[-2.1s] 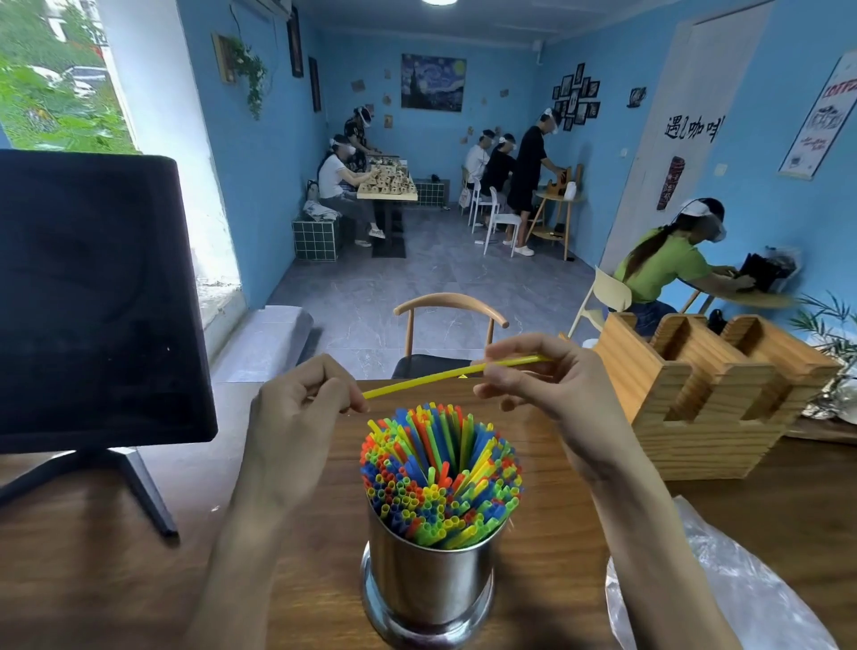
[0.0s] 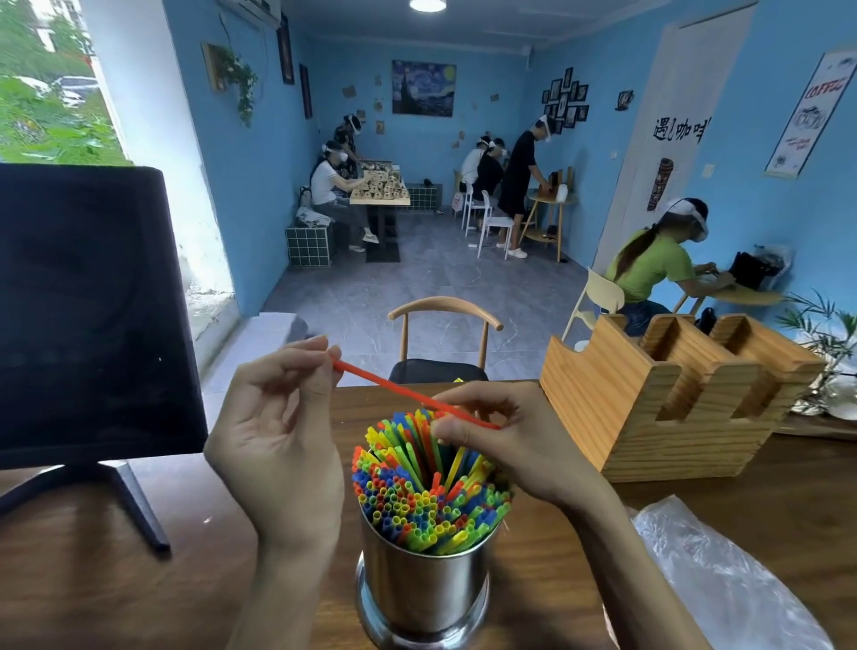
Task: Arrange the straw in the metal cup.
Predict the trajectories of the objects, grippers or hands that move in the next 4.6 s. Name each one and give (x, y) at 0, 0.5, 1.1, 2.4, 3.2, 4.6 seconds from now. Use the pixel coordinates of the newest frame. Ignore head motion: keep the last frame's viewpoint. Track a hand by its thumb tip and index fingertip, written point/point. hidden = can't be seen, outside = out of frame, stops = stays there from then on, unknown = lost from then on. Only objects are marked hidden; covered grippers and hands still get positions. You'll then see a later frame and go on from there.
red straw: (415, 395) (475, 357) hidden hidden hidden hidden
yellow straw: hidden hidden hidden (407, 439) (355, 376) hidden
left hand: (325, 358)/(325, 345) (377, 393)/(374, 382) (379, 405)/(386, 408) (387, 389)/(394, 394) (254, 349)/(256, 340) (399, 431)/(389, 432)
right hand: (435, 423)/(427, 405) (534, 326)/(517, 320) (427, 413)/(429, 413) (424, 410)/(420, 417) (444, 395)/(437, 388) (412, 419)/(417, 429)

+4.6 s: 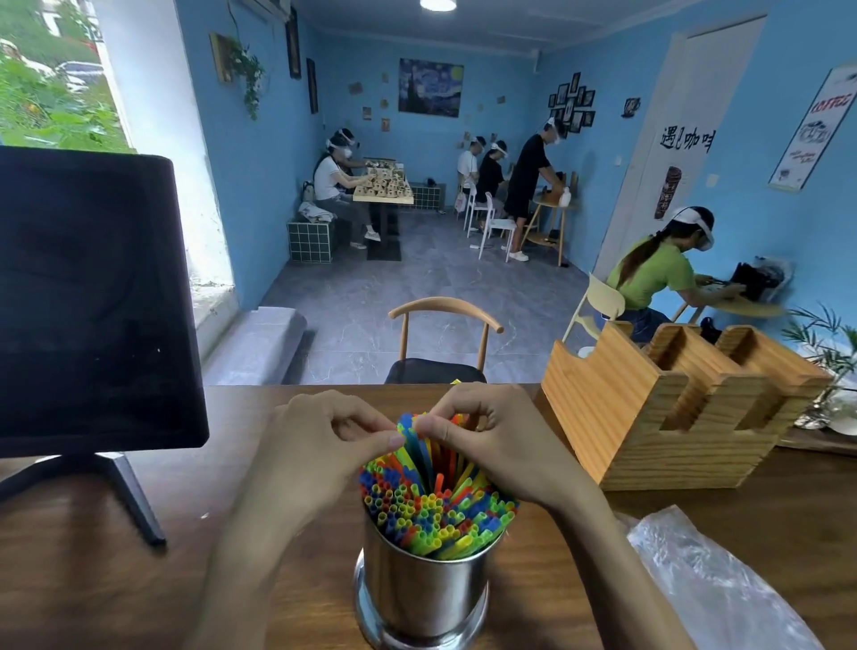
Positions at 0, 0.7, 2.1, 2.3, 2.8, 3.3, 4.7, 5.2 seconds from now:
left hand: (404, 433)/(395, 433) (304, 337)/(307, 328) (413, 422)/(428, 415) (420, 424)/(420, 419) (413, 413)/(425, 390) (418, 419)/(436, 400) (388, 378)/(397, 355) (395, 395)/(404, 360)
right hand: (419, 421)/(423, 431) (423, 421)/(412, 412) (422, 417)/(423, 432) (424, 410)/(424, 398) (429, 413)/(414, 420) (428, 409)/(428, 428) (485, 387)/(453, 387) (462, 407)/(454, 402)

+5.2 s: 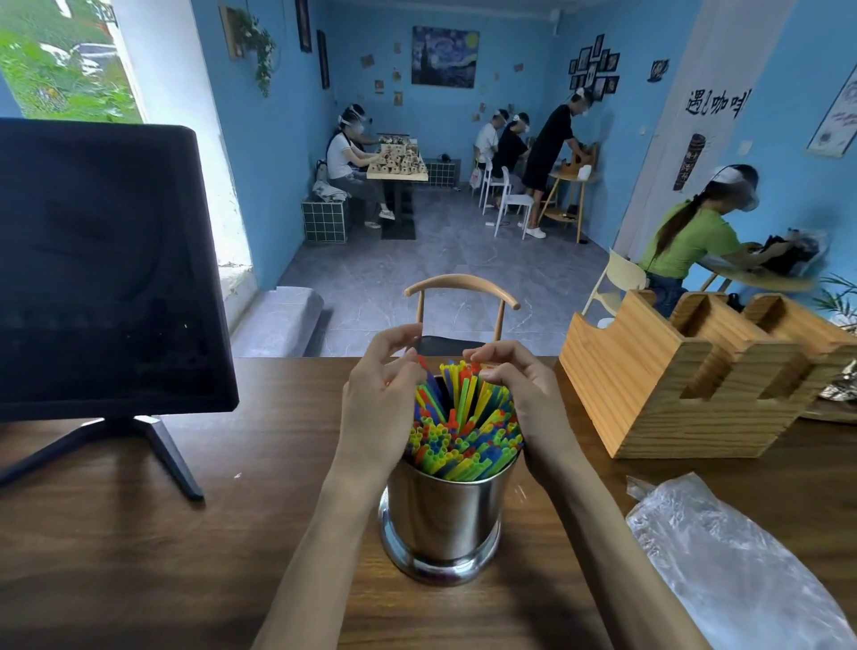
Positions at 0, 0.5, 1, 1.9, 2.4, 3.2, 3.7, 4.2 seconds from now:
red straw: hidden hidden (424, 348) (502, 298) hidden hidden hidden hidden
green straw: hidden hidden hidden hidden hidden hidden (405, 364) (494, 328)
left hand: (417, 359)/(426, 325) (436, 365)/(435, 346) (391, 290)/(386, 277) (434, 346)/(445, 312) (465, 424)/(458, 411) (485, 424)/(471, 431) (322, 290)/(340, 293) (387, 335)/(399, 350)
right hand: (482, 371)/(475, 366) (466, 365)/(459, 361) (460, 341)/(438, 340) (547, 268)/(580, 255) (448, 359)/(445, 358) (464, 350)/(454, 355) (478, 361)/(449, 369) (576, 298)/(564, 306)

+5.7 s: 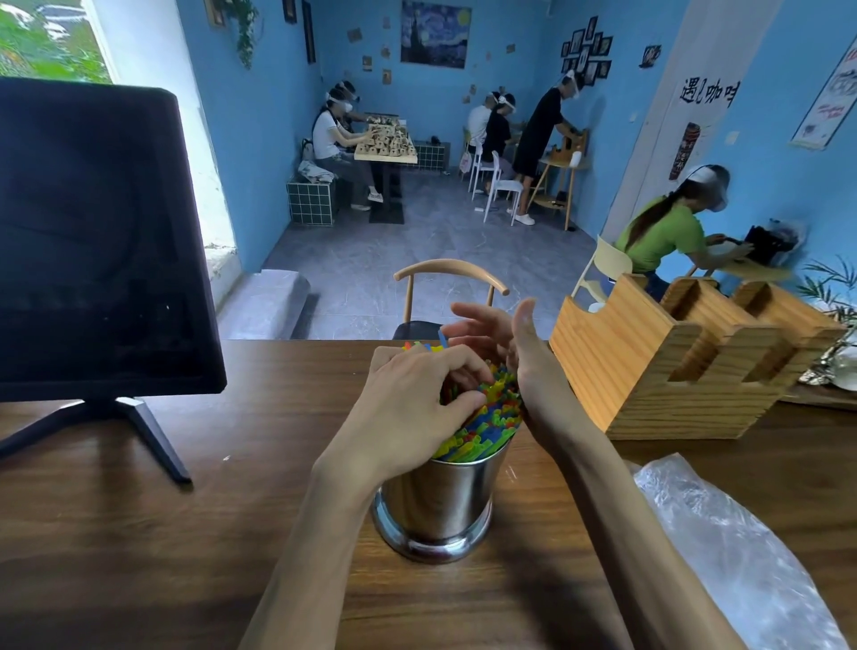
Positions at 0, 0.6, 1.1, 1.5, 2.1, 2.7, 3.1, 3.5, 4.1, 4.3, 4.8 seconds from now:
pair of green and blue straws: hidden (432, 362) (411, 302) (520, 302) (533, 287) hidden hidden hidden hidden hidden hidden
left hand: (485, 389)/(492, 379) (434, 310)/(441, 276) (321, 273)/(303, 257) (414, 330)/(410, 330) (442, 372)/(442, 366) (446, 364)/(443, 351) (488, 371)/(488, 362) (490, 378)/(500, 365) (495, 394)/(492, 396) (494, 388)/(489, 387) (309, 261)/(327, 256)
right hand: (529, 299)/(453, 310) (503, 311)/(444, 318) (491, 323)/(482, 324) (564, 256)/(548, 253) (557, 219)/(541, 235) (440, 348)/(425, 347) (501, 301)/(460, 310) (509, 305)/(462, 313) (509, 307)/(458, 313) (507, 310)/(458, 317) (454, 362)/(434, 383)

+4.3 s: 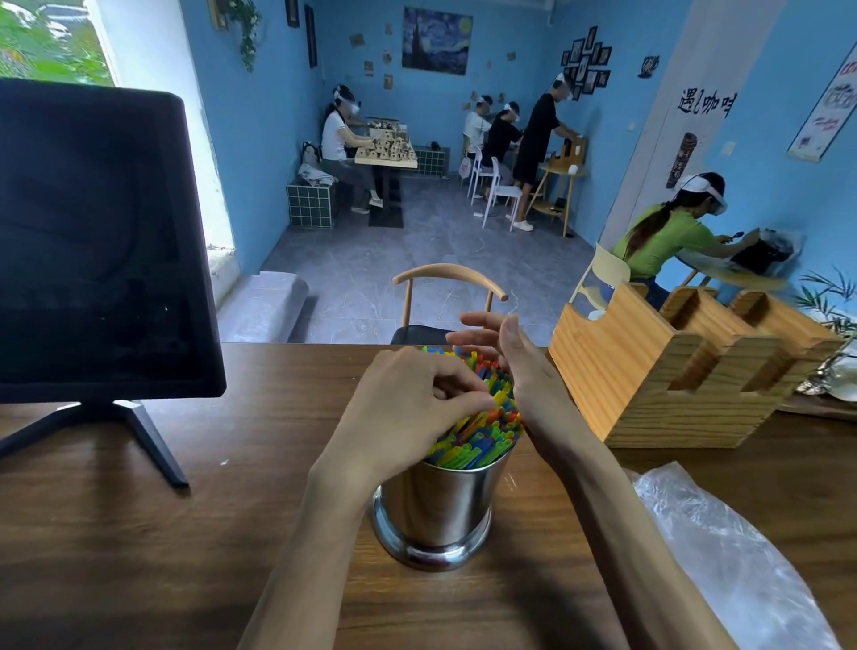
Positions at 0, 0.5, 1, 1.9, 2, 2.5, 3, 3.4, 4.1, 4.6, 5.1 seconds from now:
yellow straw: hidden (416, 331) (494, 298) hidden hidden hidden hidden hidden hidden hidden hidden
green straw: hidden hidden hidden hidden hidden hidden (437, 371) (414, 313) (479, 329) hidden hidden
left hand: (498, 396)/(493, 394) (317, 268)/(334, 262) (381, 298)/(392, 296) (484, 370)/(483, 365) (502, 383)/(499, 373) (510, 392)/(500, 387) (421, 298)/(441, 288) (333, 277)/(341, 268) (473, 379)/(475, 373) (508, 453)/(489, 399) (511, 410)/(498, 382)
right hand: (511, 318)/(461, 324) (458, 369)/(437, 390) (581, 283)/(557, 278) (494, 316)/(451, 344) (514, 309)/(456, 329) (526, 313)/(460, 323) (462, 355)/(438, 356) (484, 349)/(471, 338) (473, 319)/(475, 275) (455, 363)/(445, 361) (461, 347)/(444, 338)

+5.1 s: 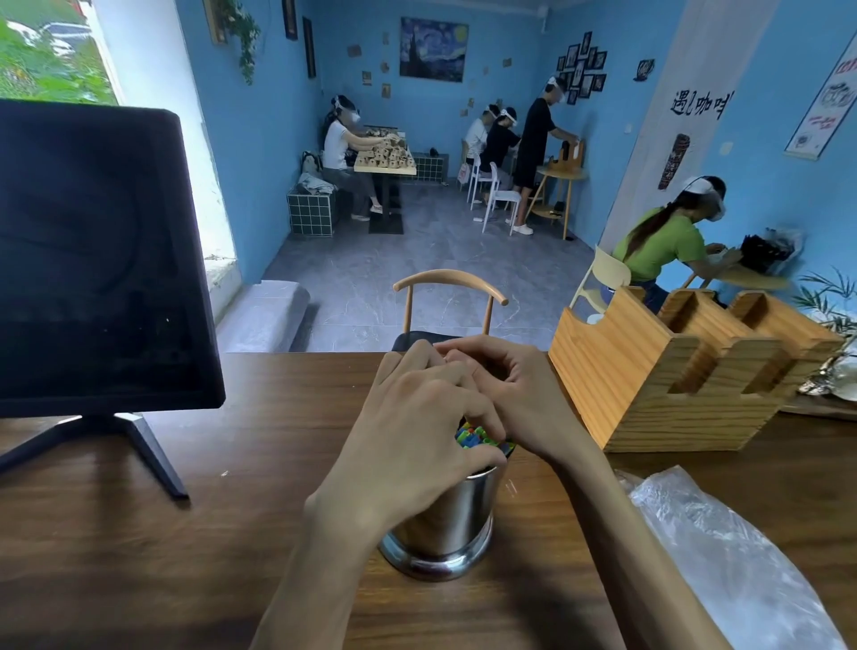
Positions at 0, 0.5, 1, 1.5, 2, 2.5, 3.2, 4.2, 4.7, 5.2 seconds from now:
pair of green straws: hidden hidden hidden (439, 373) (390, 341) (395, 315) (508, 292) hidden hidden hidden
left hand: (506, 417)/(493, 389) (477, 380)/(489, 363) (501, 405)/(513, 397) (420, 294)/(414, 276) (296, 278)/(292, 265) (291, 293)/(287, 289) (419, 342)/(416, 333) (462, 337)/(476, 303) (479, 385)/(475, 382) (490, 442)/(488, 416)
right hand: (457, 354)/(440, 346) (459, 349)/(435, 350) (457, 352)/(433, 353) (462, 339)/(433, 350) (494, 328)/(437, 347) (439, 413)/(430, 360) (514, 284)/(500, 288) (436, 390)/(432, 335) (483, 368)/(476, 345) (488, 384)/(475, 371)

